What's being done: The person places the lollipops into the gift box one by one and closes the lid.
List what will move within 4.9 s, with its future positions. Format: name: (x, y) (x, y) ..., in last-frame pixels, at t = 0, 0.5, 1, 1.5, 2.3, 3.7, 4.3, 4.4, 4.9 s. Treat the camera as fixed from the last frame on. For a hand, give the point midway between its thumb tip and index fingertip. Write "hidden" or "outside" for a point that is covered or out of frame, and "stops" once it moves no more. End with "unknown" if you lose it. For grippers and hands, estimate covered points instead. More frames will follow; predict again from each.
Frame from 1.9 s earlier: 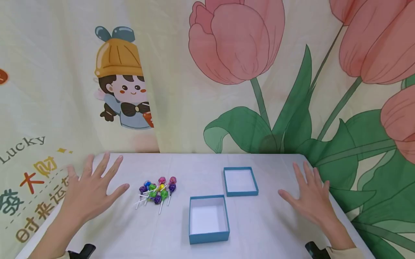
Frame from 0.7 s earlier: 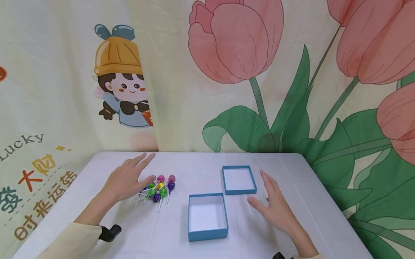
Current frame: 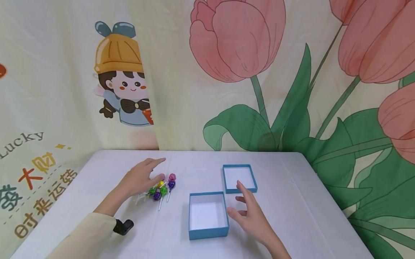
pink lollipop: (161, 177) (161, 177) (161, 177) (162, 177) (165, 176) (198, 177) (209, 188) (209, 189) (213, 195)
left hand: (156, 166) (155, 170) (154, 174) (153, 176) (156, 175) (186, 177) (197, 187) (198, 188) (202, 192)
right hand: (220, 191) (214, 199) (212, 203) stops

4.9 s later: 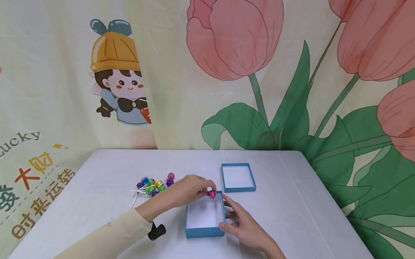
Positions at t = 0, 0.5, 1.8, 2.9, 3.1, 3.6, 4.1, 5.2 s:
pink lollipop: (211, 194) (214, 197) (214, 204) stops
left hand: (200, 191) (203, 193) (204, 199) (201, 189) (195, 178) (178, 164) (166, 166) (161, 177)

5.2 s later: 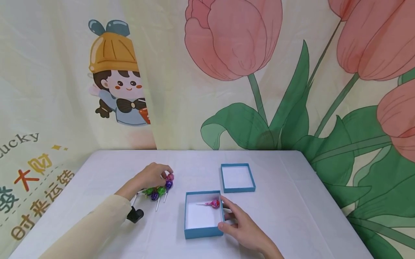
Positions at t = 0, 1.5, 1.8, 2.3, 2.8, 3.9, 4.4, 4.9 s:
pink lollipop: (170, 177) (182, 170) (188, 173) (198, 177) (204, 185) (211, 199) (212, 204) (212, 206)
left hand: (160, 178) (172, 171) (178, 172) (187, 178) (193, 184) (199, 196) (201, 200) (201, 201)

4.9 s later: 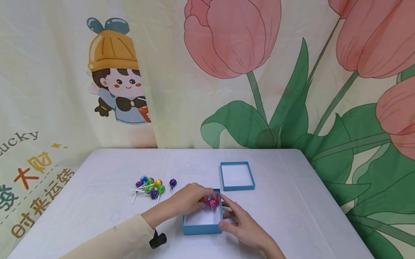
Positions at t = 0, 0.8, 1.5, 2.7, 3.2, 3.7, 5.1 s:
purple lollipop: (172, 183) (172, 183) (172, 183) (172, 183) (172, 183) (173, 182) (181, 183)
left hand: (200, 199) (205, 203) (204, 203) (178, 175) (168, 175) (165, 179) (173, 182)

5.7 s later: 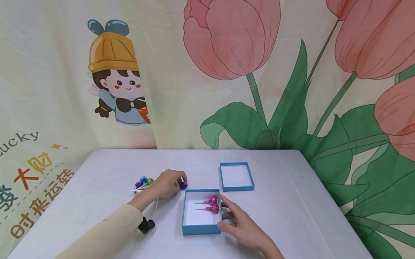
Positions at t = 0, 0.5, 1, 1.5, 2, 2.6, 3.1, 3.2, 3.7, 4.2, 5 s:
purple lollipop: (184, 185) (185, 177) (194, 176) (200, 183) (204, 190) (209, 199) (210, 206) (210, 208) (213, 213) (214, 216) (215, 216)
left hand: (173, 184) (176, 177) (185, 177) (190, 183) (194, 189) (198, 197) (200, 203) (200, 205) (203, 210) stops

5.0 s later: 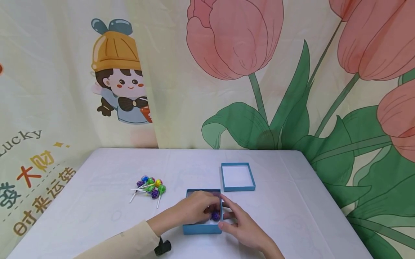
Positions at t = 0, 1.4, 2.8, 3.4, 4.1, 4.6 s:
blue lollipop: (145, 179) hidden (148, 177) (152, 175) (158, 167) (172, 166)
left hand: (205, 210) (155, 171) (140, 176) (144, 175) (150, 167) (164, 166)

